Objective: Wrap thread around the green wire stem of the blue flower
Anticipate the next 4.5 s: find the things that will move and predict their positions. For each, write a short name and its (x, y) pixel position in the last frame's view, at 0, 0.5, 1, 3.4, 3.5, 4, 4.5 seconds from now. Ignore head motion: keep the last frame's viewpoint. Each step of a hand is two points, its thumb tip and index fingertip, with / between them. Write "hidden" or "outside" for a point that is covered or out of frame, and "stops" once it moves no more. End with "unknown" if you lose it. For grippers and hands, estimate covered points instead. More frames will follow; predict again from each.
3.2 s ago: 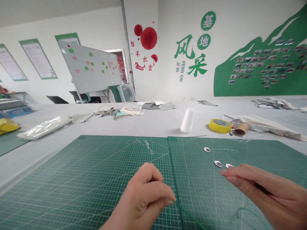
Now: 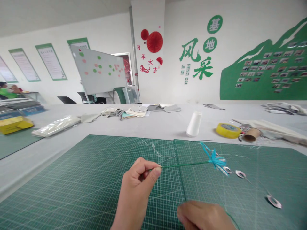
blue flower with green wire stem: (207, 162) (188, 160) outside outside outside outside (203, 154)
green thread: (232, 219) hidden hidden outside (271, 228) hidden hidden
left hand: (160, 168)/(161, 175) (158, 175)/(167, 173) (172, 196)/(184, 211) (184, 208)/(197, 228) (184, 210)/(198, 224) (178, 188)/(176, 194) (164, 164)/(157, 167)

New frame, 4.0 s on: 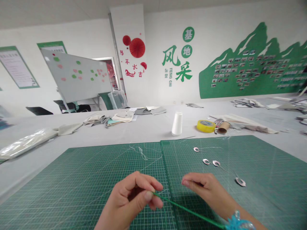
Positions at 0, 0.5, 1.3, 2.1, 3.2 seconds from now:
blue flower with green wire stem: (218, 224) (177, 153) (186, 169) (183, 173) (190, 176)
left hand: (153, 188)/(152, 195) (142, 168)/(137, 172) (151, 177)/(151, 182) (155, 190)/(165, 199) (155, 190)/(154, 205)
right hand: (182, 180)/(186, 193) (222, 181)/(214, 182) (155, 183)/(152, 180) (168, 188)/(161, 180) (167, 185)/(158, 182)

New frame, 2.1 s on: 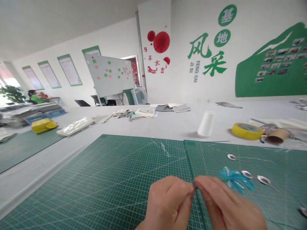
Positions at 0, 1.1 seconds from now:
blue flower with green wire stem: (226, 180) (236, 186)
left hand: (189, 189)/(200, 202) (187, 189)/(186, 204)

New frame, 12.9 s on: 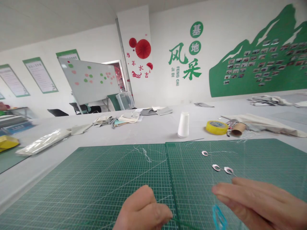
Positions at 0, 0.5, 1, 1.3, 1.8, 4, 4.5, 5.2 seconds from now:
blue flower with green wire stem: hidden outside outside (191, 213) outside (239, 215) (237, 217) (179, 209)

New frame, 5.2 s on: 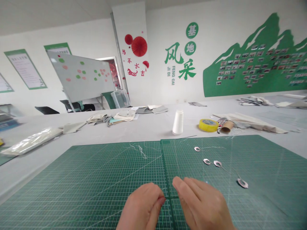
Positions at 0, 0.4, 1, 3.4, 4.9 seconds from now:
blue flower with green wire stem: (172, 198) (177, 163) (175, 164) (167, 218) (168, 154)
left hand: (160, 195)/(160, 210) (149, 181)/(149, 193) (146, 180)/(148, 193) (155, 206)/(158, 222) (135, 174)/(137, 184)
right hand: (182, 187)/(173, 183) (177, 195)/(168, 195) (197, 180)/(188, 180) (205, 172)/(202, 170) unknown

